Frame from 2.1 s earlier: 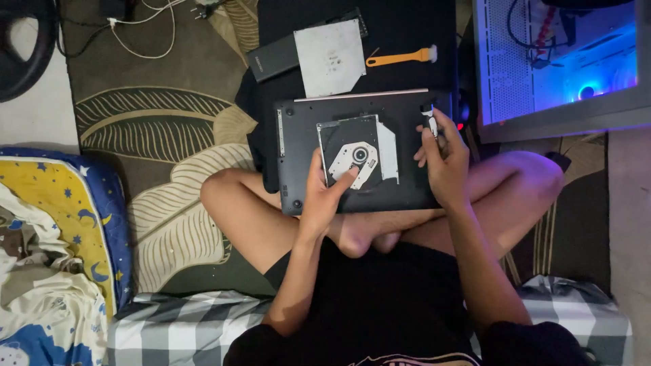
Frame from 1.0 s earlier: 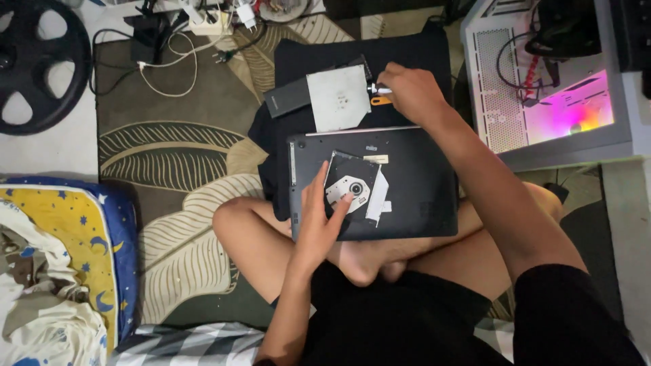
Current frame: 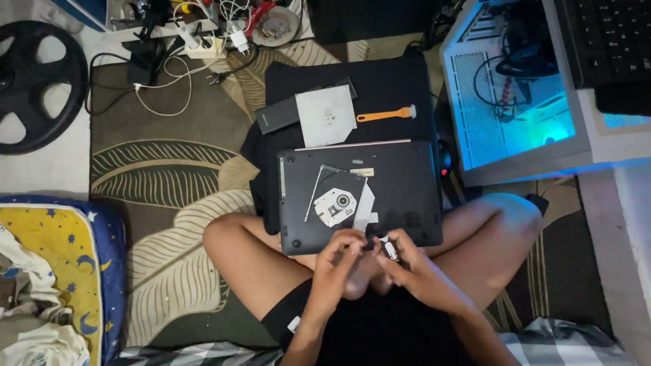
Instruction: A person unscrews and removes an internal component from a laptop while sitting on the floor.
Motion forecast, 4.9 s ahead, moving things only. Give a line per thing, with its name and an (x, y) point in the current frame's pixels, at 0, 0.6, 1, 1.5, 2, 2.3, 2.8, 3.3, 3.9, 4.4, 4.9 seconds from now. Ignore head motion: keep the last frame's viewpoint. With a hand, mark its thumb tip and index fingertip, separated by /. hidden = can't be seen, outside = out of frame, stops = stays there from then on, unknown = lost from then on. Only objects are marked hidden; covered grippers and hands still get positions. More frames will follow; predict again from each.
black and white screwdriver: (387, 247) (346, 245) (284, 231) (318, 255) (350, 257) (334, 246) (333, 229) (331, 236) (344, 238) (353, 164) (344, 169)
left hand: (358, 249)/(364, 249) (346, 248)/(354, 248) (267, 232)/(272, 231) (311, 239)/(319, 240) (374, 261)/(374, 249) (325, 237)/(319, 223) (316, 224)/(303, 226) (318, 227)/(308, 227) (337, 233)/(327, 218) (333, 209)/(318, 177) (333, 208)/(318, 177)
right hand: (382, 263)/(381, 245) (377, 270)/(376, 273) (391, 257)/(393, 260) (401, 141)/(402, 131) (378, 262)/(375, 243) (387, 248)/(382, 238) (389, 230)/(389, 228) (377, 244)/(378, 241) (357, 250)/(362, 227) (340, 174)/(361, 135) (338, 179)/(350, 143)

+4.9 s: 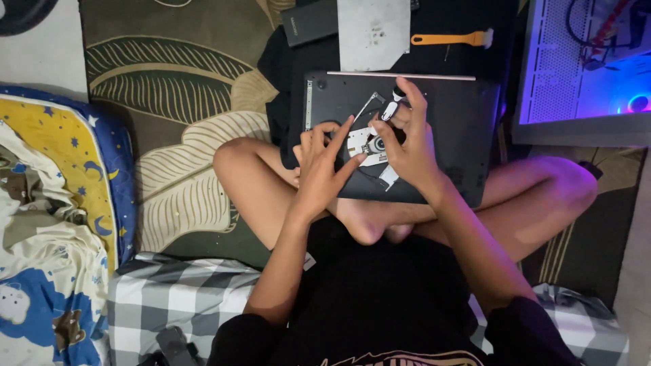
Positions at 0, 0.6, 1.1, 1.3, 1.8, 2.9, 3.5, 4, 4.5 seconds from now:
black and silver optical disc drive: (374, 140) (374, 140) (374, 140) (374, 140) (382, 144) (450, 147) (453, 152) (419, 182) (402, 180)
black and white screwdriver: (389, 111) (392, 110) (483, 65) (476, 37) (442, 59) (447, 68) stops
left hand: (365, 156)/(353, 116) (367, 160)/(365, 145) (366, 159)/(364, 149) (364, 159)/(364, 150) (398, 189)/(368, 129) (355, 144)/(373, 117) (327, 139)/(387, 107) (262, 147)/(302, 111) (276, 148)/(317, 115)
right hand: (377, 121)/(403, 77) (380, 119)/(404, 73) (461, 76)/(502, 51) (469, 50)/(474, 20) (454, 69)/(451, 50) (447, 181)/(443, 167) (457, 185)/(454, 169) (414, 213)/(421, 184) (395, 216)/(376, 228)

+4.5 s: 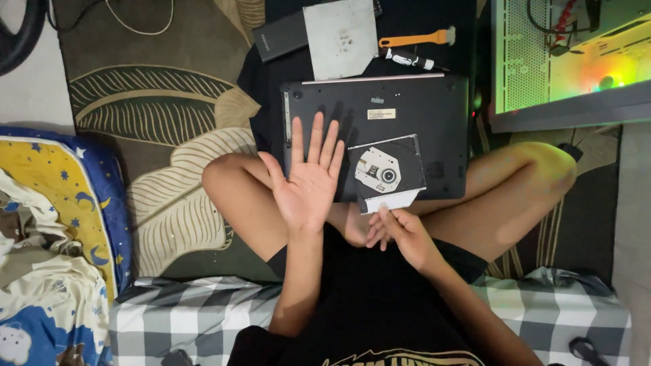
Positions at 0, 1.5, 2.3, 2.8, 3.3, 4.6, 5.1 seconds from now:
black and silver optical disc drive: (388, 173) (396, 147) (396, 147) (396, 147) (396, 147) (389, 149) (387, 150)
left hand: (259, 154)/(296, 119) (292, 149)/(350, 97) (388, 113)/(395, 89) (385, 109)/(391, 87) (351, 100)/(372, 81) (375, 159)/(372, 144) (374, 159)/(371, 144)
right hand: (384, 209)/(368, 222) (364, 208)/(359, 184) (378, 182)/(366, 183) (381, 182)/(367, 183) (377, 187)/(367, 167) (402, 142)/(382, 135) (397, 146)/(382, 142)

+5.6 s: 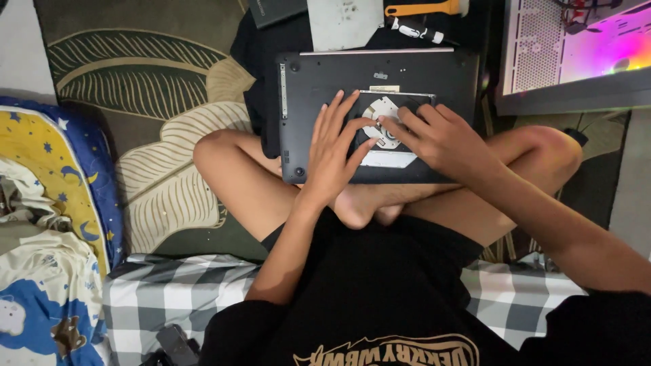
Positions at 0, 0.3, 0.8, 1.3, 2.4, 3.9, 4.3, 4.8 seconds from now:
black and white screwdriver: (417, 30) (417, 30) (417, 30) (418, 23) (431, 136) (422, 137) stops
right hand: (406, 132)/(390, 123) (410, 127)/(393, 112) (430, 87)/(411, 72) (429, 37)/(430, 17) (410, 128)/(414, 124) (401, 132)/(409, 123) stops

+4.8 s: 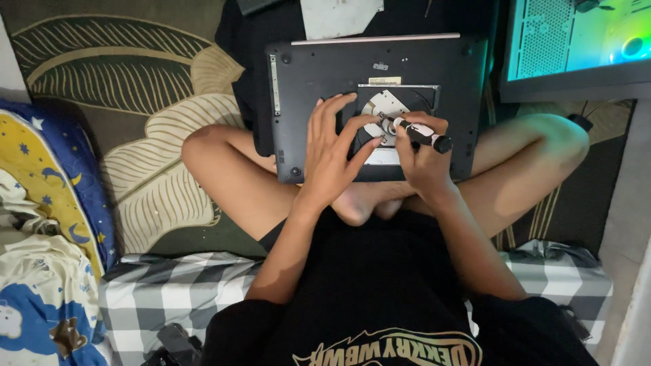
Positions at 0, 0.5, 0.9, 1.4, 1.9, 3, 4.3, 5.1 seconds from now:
black and silver optical disc drive: (395, 123) (395, 123) (396, 123) (396, 122) (395, 122) (399, 122) (407, 113) (398, 122)
black and white screwdriver: (423, 134) (423, 134) (454, 115) (434, 131) (427, 127) (487, 46) (477, 31) (457, 123)
left hand: (381, 137)/(378, 118) (380, 137)/(378, 118) (380, 137)/(374, 116) (380, 136)/(376, 119) (380, 137)/(377, 118) (380, 137)/(360, 139) (307, 218)/(313, 175) (371, 135)/(369, 84)
right hand: (400, 125)/(410, 117) (399, 127)/(409, 118) (433, 109)/(423, 109) (415, 124)/(417, 118) (405, 125)/(404, 121) (458, 54)/(488, 27) (459, 53)/(486, 24) (432, 112)/(432, 103)

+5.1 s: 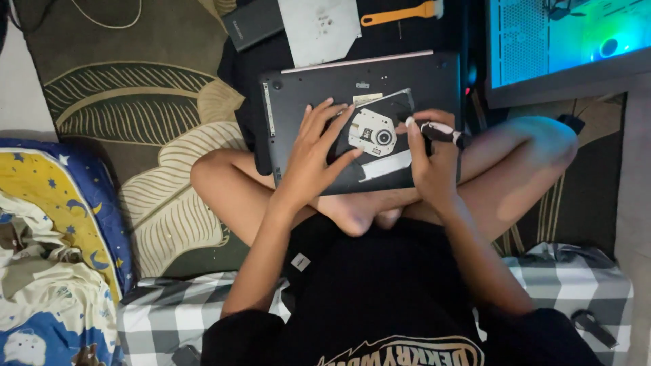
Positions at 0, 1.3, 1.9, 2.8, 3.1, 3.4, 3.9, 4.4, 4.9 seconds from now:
black and white screwdriver: (437, 132) (463, 143) (410, 188) (366, 1) (343, 0) (353, 5) (410, 189) (400, 195) (392, 208)
left hand: (361, 149)/(354, 104) (380, 190)/(363, 117) (338, 139)/(308, 172) (373, 194)/(357, 117) (370, 187)/(356, 116) (373, 182)/(354, 114) (355, 160)/(326, 120) (372, 181)/(364, 115) (371, 178)/(357, 111)
right hand: (413, 124)/(414, 116) (440, 143)/(437, 143) (396, 171)/(393, 153) (362, 14)/outside (343, 29)/(353, 0) (347, 15)/(357, 1) (383, 192)/(382, 148) (389, 203)/(374, 151) (391, 198)/(374, 169)

